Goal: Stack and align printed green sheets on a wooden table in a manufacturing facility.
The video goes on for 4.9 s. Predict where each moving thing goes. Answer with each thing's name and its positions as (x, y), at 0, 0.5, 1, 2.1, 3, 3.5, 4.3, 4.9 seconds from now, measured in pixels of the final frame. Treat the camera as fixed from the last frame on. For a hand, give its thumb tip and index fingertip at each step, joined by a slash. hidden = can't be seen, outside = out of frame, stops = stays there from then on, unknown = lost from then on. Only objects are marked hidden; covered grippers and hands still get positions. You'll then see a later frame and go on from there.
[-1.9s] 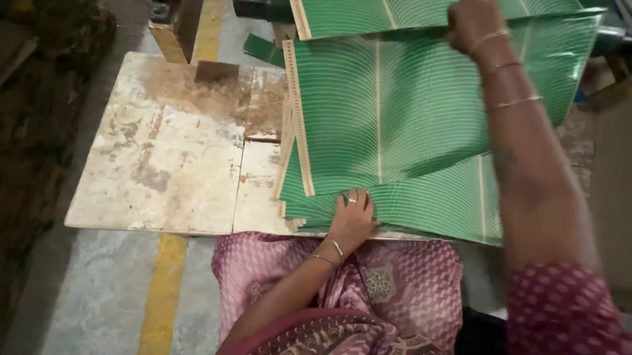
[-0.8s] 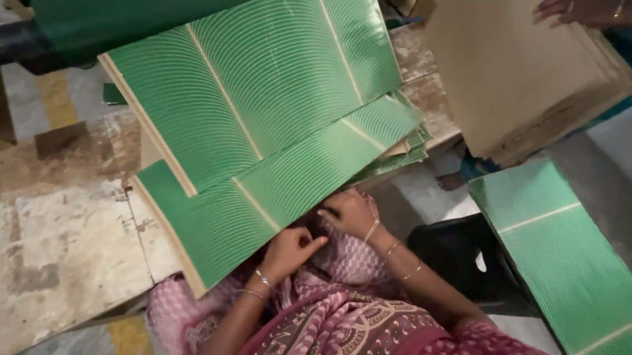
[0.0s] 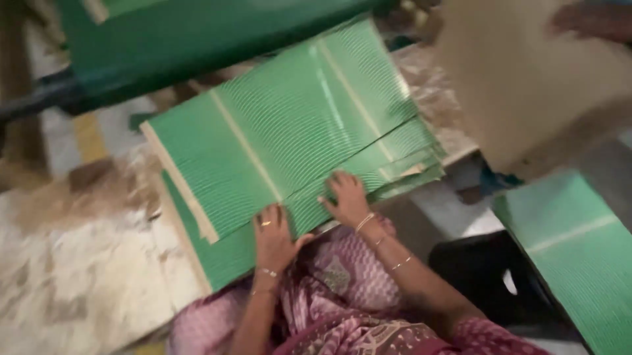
stack of green printed sheets: (301, 168) (315, 161) (295, 187) (302, 171) (307, 176) (310, 171) (303, 158) (343, 169)
left hand: (314, 236)/(281, 203) (270, 233)/(216, 182) (253, 239)/(198, 179) (205, 213)/(197, 237) (171, 196)/(198, 203) (170, 204)/(177, 195) (134, 227)/(166, 225) (149, 235)/(186, 234)
right hand: (318, 199)/(328, 177) (345, 176)/(363, 141) (353, 178)/(366, 149) (321, 215)/(313, 172) (317, 226)/(308, 182) (314, 219)/(319, 176) (492, 114)/(486, 109) (442, 88)/(423, 109)

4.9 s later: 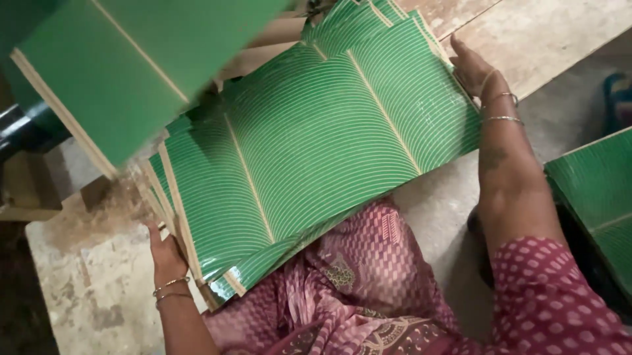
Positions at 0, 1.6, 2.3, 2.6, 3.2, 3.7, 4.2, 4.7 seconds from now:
stack of green printed sheets: (311, 153) outside outside outside (547, 184) stops
stack of green printed sheets: hidden (358, 103) (339, 94) (331, 115) (323, 101) (328, 103) (334, 105) (344, 117)
left hand: (146, 223)/(187, 218) (508, 146)/(490, 145) (320, 168)/(304, 150) (320, 171)/(295, 146) (315, 176)/(299, 163) (315, 179)/(298, 168) (236, 154)/(215, 161) (310, 159)/(255, 134)

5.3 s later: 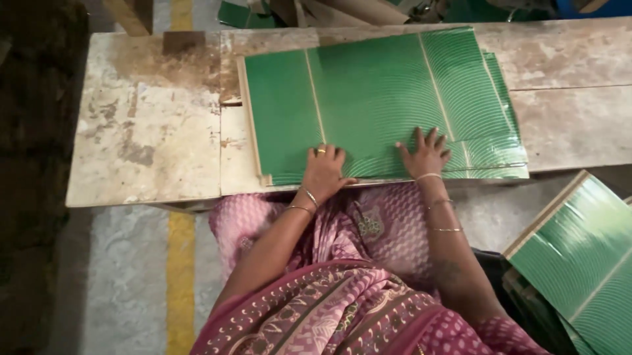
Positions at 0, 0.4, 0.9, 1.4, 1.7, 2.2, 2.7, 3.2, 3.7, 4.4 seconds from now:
left hand: (355, 184)/(337, 151) (353, 181)/(343, 151) (354, 180)/(333, 150) (356, 177)/(338, 135) (353, 176)/(335, 144) (354, 173)/(345, 138) stops
right hand: (395, 145)/(418, 127) (395, 135)/(428, 112) (379, 141)/(392, 114) (379, 142)/(394, 116) (375, 157)/(387, 133) (384, 133)/(407, 108) (385, 149)/(392, 124) (374, 145)/(384, 120) (372, 139)/(396, 110) (365, 147)/(373, 122)

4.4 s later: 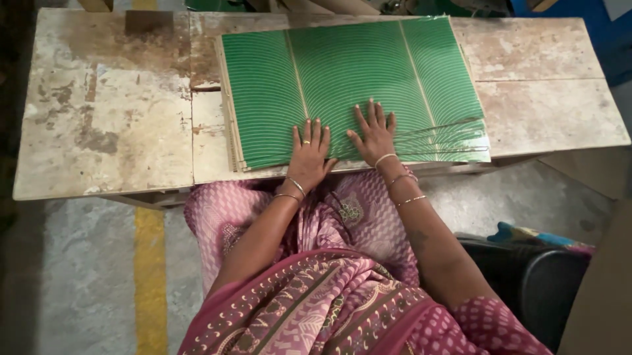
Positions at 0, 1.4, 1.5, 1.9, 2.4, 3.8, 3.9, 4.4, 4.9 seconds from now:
stack of green printed sheets: (354, 94) (352, 98) (349, 101) (357, 100) (357, 98) (364, 103) (364, 102) (359, 100) (355, 81)
right hand: (348, 131)/(357, 105) (353, 129)/(364, 103) (350, 134)/(360, 108) (357, 126)/(383, 93) (351, 136)/(366, 112) (363, 113)/(389, 88) (366, 108)/(391, 83) (357, 131)/(368, 117) (358, 121)/(371, 96)

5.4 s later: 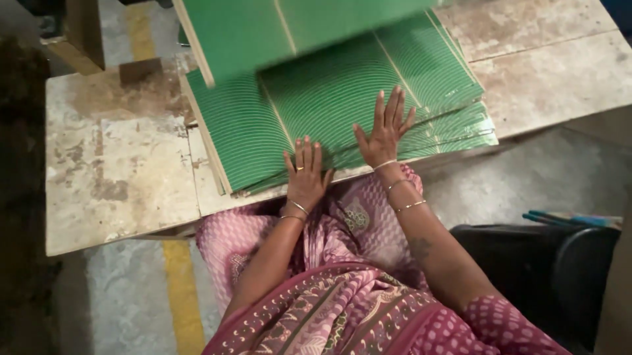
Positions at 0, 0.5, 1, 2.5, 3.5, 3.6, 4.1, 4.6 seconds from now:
stack of green printed sheets: (336, 99) (339, 104) (333, 98) (329, 89) (335, 93) (337, 93) (339, 87) (345, 77)
right hand: (352, 122)/(379, 91) (347, 135)/(356, 108) (352, 117)/(384, 86) (351, 131)/(357, 108) (349, 120)/(363, 93) (352, 116)/(374, 87) (345, 131)/(346, 106) (362, 107)/(388, 77)

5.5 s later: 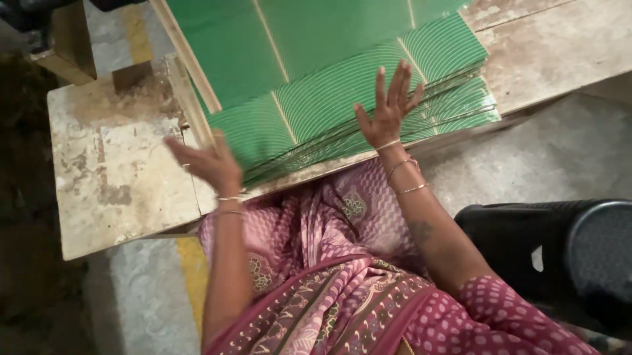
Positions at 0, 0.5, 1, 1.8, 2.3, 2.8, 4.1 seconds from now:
stack of green printed sheets: (336, 94) (346, 98) (479, 92) (472, 86) (584, 90) (566, 97) (566, 97)
stack of green printed sheets: hidden hidden (323, 61) (298, 68) (318, 94) (301, 97) (318, 105)
left hand: (220, 131)/(173, 138) (233, 127)/(223, 127) (329, 122)/(334, 117) (243, 149)/(246, 148) (256, 137)/(254, 136) (229, 123)/(238, 123) (167, 128)/(149, 138)
right hand: (352, 100)/(381, 69) (346, 133)/(351, 106) (499, 84)/(544, 95) (457, 134)/(451, 132) outside outside (476, 59)/(480, 61)

